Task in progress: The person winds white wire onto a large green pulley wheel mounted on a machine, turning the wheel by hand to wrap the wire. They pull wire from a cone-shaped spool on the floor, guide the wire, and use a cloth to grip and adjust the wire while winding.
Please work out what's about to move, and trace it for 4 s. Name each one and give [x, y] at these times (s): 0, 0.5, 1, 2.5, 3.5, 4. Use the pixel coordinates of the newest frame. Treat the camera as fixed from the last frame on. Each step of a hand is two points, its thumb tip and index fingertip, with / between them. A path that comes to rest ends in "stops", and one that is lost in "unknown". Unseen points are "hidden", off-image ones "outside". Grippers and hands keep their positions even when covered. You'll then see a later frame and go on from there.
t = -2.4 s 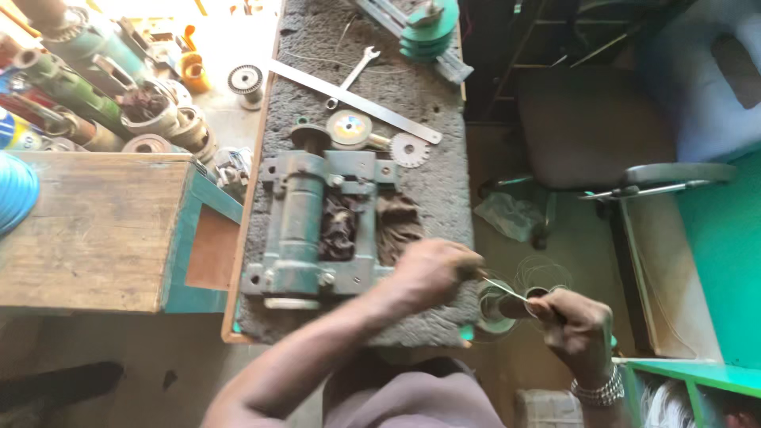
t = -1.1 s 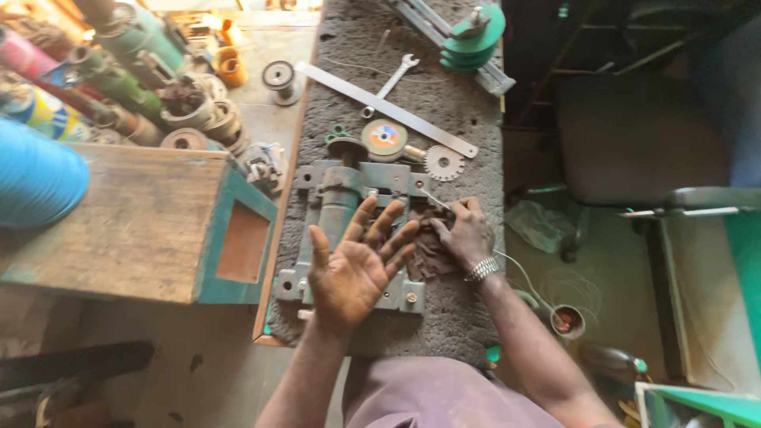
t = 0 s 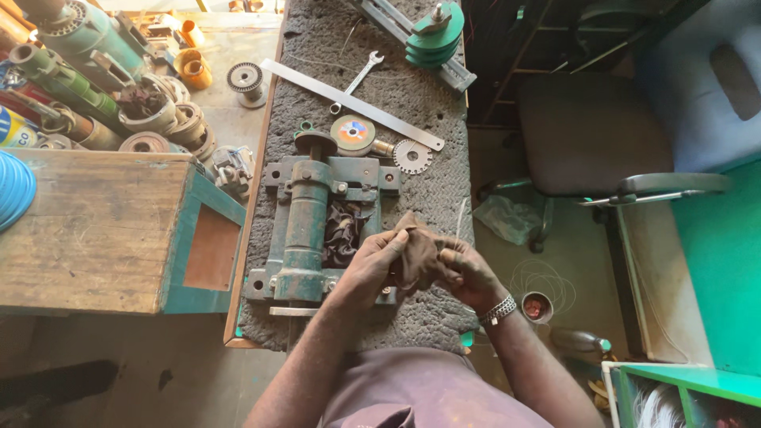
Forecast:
brown cloth: [416, 256] [431, 289] [407, 233] [441, 236] [439, 90] [449, 110]
white wire: [461, 220] [557, 298] [495, 305] [473, 263] [457, 42] [451, 69]
metal winding bar with green stepped pulleys: [392, 21] [392, 21] [392, 21] [392, 21] [392, 21] [365, 37]
left hand: [402, 233]/[423, 242] [402, 267]/[413, 266] [415, 240]/[423, 215] [429, 205]/[430, 199] [338, 93]/[337, 65] [310, 11]/outside
right hand: [445, 252]/[432, 246] [484, 290]/[468, 294] [475, 242]/[490, 198] [436, 219]/[428, 223] [447, 57]/[436, 59] [451, 93]/[440, 93]

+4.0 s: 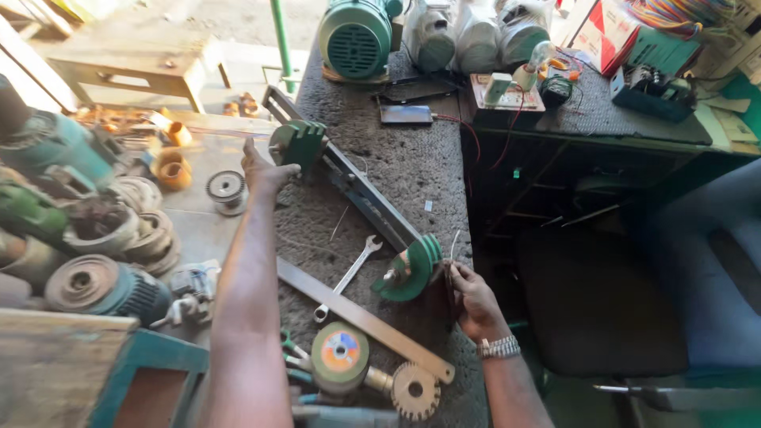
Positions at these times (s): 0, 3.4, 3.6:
brown cloth: [452, 295] outside hidden
white wire: [454, 246] outside outside
metal winding bar with green stepped pulleys: [360, 200] outside outside
right hand: [453, 272]/[441, 270] outside unknown

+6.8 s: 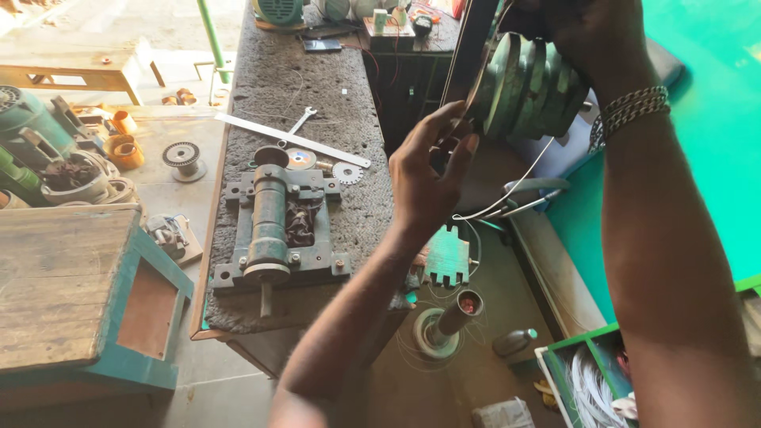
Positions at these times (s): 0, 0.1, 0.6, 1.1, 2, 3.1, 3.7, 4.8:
brown cloth: [529, 18] [525, 17] [522, 16] [550, 15] [564, 10] [430, 281] hidden hidden
white wire: [523, 178] [521, 175] [528, 176] [541, 188] [522, 189] [425, 179] [468, 180] [477, 183]
metal winding bar with green stepped pulleys: [449, 155] [446, 154] [442, 152] [448, 149] [447, 148] [427, 150] [446, 154] [455, 165]
left hand: [473, 138]/[460, 100] [462, 131]/[455, 102] [460, 145]/[454, 137] [473, 118]/[435, 42] [478, 130]/[455, 86] [461, 92]/[437, 76] [478, 130]/[458, 104] [496, 132]/[473, 101]
right hand: [549, 2]/outside outside outside outside outside/[545, 4] [411, 282]/[412, 278] [560, 38]/[543, 19] [557, 61]/[572, 63]

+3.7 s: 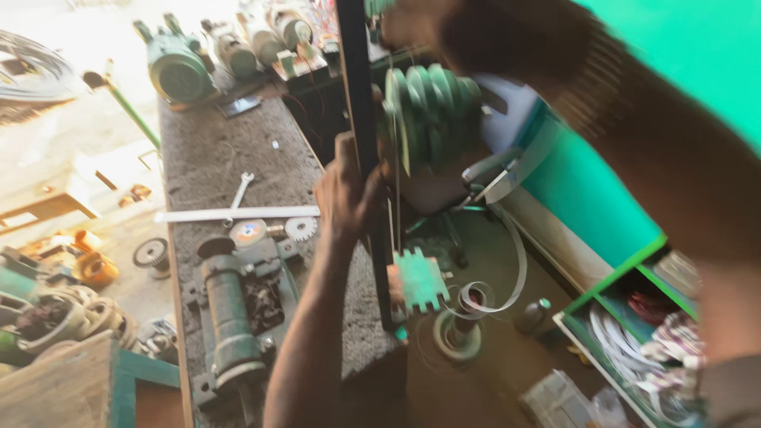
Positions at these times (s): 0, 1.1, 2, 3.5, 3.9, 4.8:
white wire: [395, 220] [409, 214] [405, 202] [378, 218] [383, 212] [381, 209]
metal winding bar with green stepped pulleys: [375, 190] [386, 197] [383, 191] [360, 199] [361, 204] [363, 219]
left hand: [388, 165]/[364, 142] [404, 162]/[377, 135] [399, 160]/[375, 138] [364, 167]/[328, 132] [366, 145]/[334, 128] [367, 302]/[368, 301]
right hand: [423, 57]/[401, 45] [435, 75]/[450, 71] [422, 69]/[432, 61] [387, 281]/[387, 280] [400, 307]/[395, 309] [405, 287]/[414, 314]

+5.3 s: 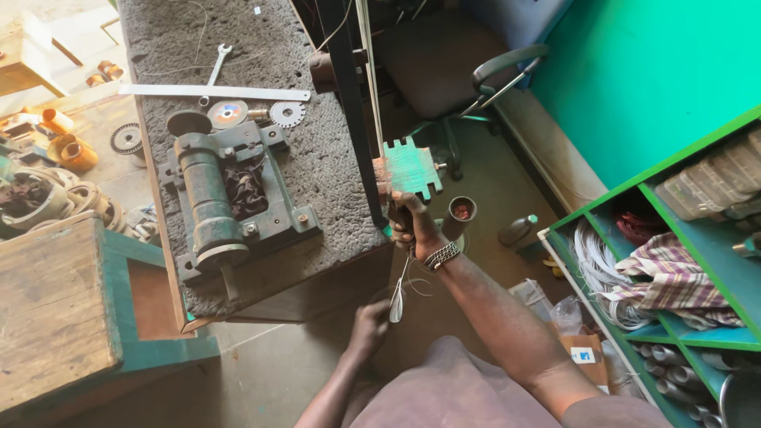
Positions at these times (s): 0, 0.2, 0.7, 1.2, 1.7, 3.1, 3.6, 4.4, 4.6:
brown cloth: [402, 219] [402, 218] [402, 214] [402, 214] [403, 212] [397, 217] [396, 237] outside outside
white wire: [376, 107] [377, 112] [380, 113] [378, 105] [384, 97] [344, 102] [370, 98] [398, 82] [378, 104]
metal winding bar with green stepped pulleys: [353, 93] [353, 93] [353, 93] [353, 93] [353, 93] [309, 89] [338, 76] [367, 55] [350, 56]
left hand: [397, 310]/[400, 311] [383, 318]/[378, 303] [381, 322]/[387, 305] [361, 303]/[377, 291] [360, 264]/[359, 249] [254, 30]/[271, 5] [307, 20]/[326, 4] [345, 23]/[359, 15] [331, 37]/[343, 20]
right hand: [396, 192]/[405, 216] [396, 192]/[402, 214] [398, 189]/[401, 213] [398, 186]/[402, 211] [399, 185]/[403, 211] [390, 192]/[398, 214] [388, 224]/[384, 236] outside [386, 28]/[384, 21]

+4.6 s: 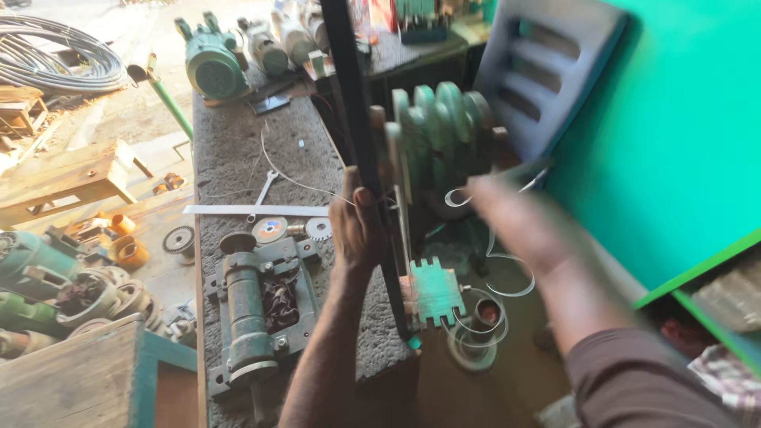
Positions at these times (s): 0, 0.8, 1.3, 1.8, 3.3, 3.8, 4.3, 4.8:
brown cloth: [427, 51] [416, 161] [411, 205] [438, 198] [433, 414] [441, 292] [448, 195] [442, 255]
white wire: [402, 226] [405, 220] [391, 230] [389, 235] [402, 221] [434, 213] [391, 232] [394, 233]
metal winding bar with green stepped pulleys: [378, 202] [386, 194] [364, 213] [364, 212] [379, 199] [409, 201] [365, 214] [370, 216]
left hand: [363, 190]/[372, 169] [390, 162]/[375, 154] [360, 183]/[354, 163] [356, 184]/[352, 159] [379, 160]/[365, 152] [417, 176]/[397, 160] [364, 180]/[358, 165] [365, 181]/[361, 162]
right hand: [407, 160]/[406, 155] [544, 341]/[546, 328] [400, 193]/[397, 195] [427, 187]/[416, 186] [420, 406]/[428, 402] [434, 85]/[429, 74] [433, 191]/[420, 184] [423, 278]/[417, 276]

